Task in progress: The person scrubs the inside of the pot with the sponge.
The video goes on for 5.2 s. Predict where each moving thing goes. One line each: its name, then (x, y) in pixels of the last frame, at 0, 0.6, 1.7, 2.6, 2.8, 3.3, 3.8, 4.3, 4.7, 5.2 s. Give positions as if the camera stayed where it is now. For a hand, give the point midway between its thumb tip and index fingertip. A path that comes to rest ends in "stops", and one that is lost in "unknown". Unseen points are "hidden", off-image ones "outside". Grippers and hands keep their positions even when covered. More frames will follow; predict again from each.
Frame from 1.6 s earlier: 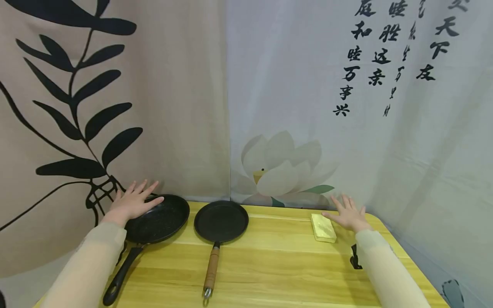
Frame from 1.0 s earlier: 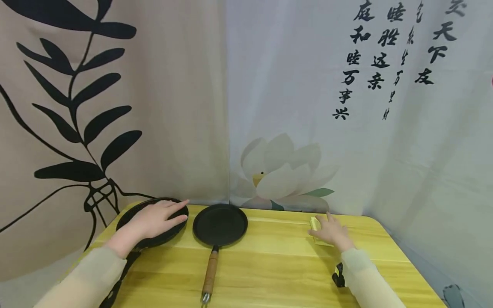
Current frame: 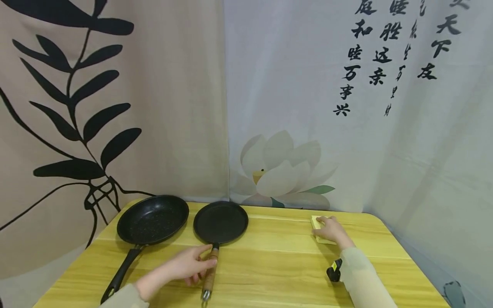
small black pan with wooden handle: (220, 225) (222, 225) (226, 225) (247, 226) (250, 226) stops
yellow sponge: (322, 229) (323, 232) (319, 229) (315, 227) (314, 226) (309, 222) (299, 217) (285, 221) (275, 224) (268, 231)
left hand: (211, 252) (212, 259) (217, 261) (241, 262) (245, 262) (249, 260) stops
right hand: (309, 224) (313, 226) (311, 223) (308, 221) (306, 220) (302, 217) (291, 214) (276, 219) (267, 224) (261, 232)

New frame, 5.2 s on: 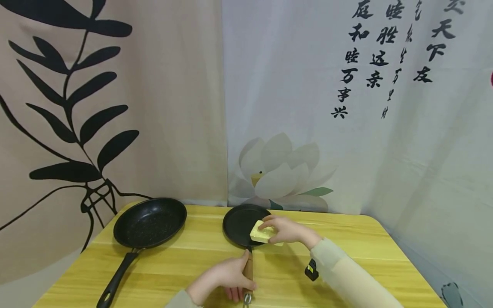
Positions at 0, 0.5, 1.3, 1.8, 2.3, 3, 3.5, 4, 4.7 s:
yellow sponge: (267, 234) (261, 236) (255, 236) (250, 235) (245, 232) (241, 230) (240, 228) stops
right hand: (259, 235) (255, 238) (248, 240) (242, 238) (237, 238) (231, 234) (229, 232) (230, 233) (229, 229)

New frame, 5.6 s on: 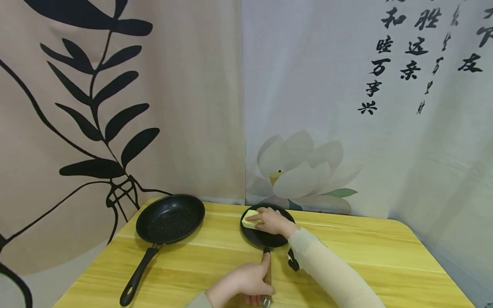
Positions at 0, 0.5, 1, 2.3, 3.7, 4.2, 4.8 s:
yellow sponge: (256, 221) (257, 219) (263, 217) (280, 220) (289, 227) (292, 232) (294, 238)
right hand: (245, 223) (246, 221) (252, 217) (269, 219) (277, 226) (278, 231) (280, 237)

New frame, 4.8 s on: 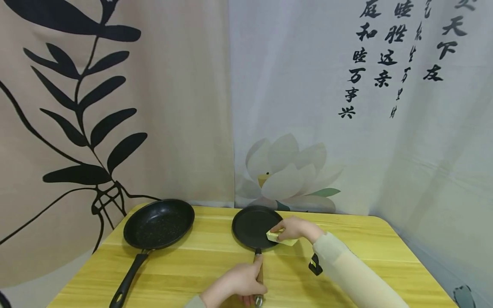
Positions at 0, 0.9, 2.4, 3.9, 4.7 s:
yellow sponge: (282, 237) (281, 241) (257, 238) (246, 227) (245, 223)
right hand: (269, 236) (268, 242) (245, 240) (235, 230) (235, 225)

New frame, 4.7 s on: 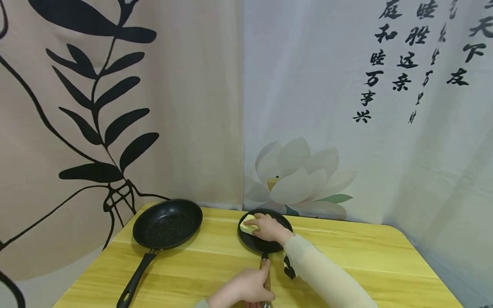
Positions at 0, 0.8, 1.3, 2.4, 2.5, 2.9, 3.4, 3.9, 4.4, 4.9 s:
yellow sponge: (253, 227) (255, 226) (261, 222) (271, 227) (272, 227) (272, 230) (271, 234) (270, 236) (265, 237) (260, 238)
right hand: (244, 228) (245, 228) (251, 224) (261, 226) (261, 227) (261, 232) (261, 235) (260, 237) (256, 239) (251, 241)

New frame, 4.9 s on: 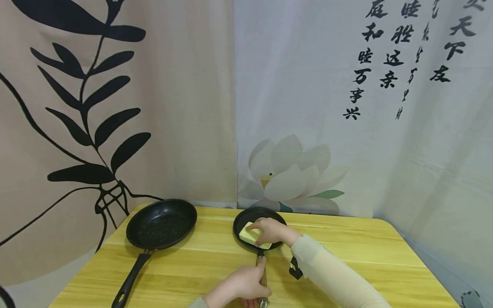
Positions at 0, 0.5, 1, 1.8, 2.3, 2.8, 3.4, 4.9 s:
yellow sponge: (255, 235) (253, 234) (251, 232) (249, 226) (250, 222) (257, 221) (264, 221) (260, 230)
right hand: (246, 238) (244, 237) (243, 235) (241, 228) (242, 224) (249, 220) (256, 221) (251, 232)

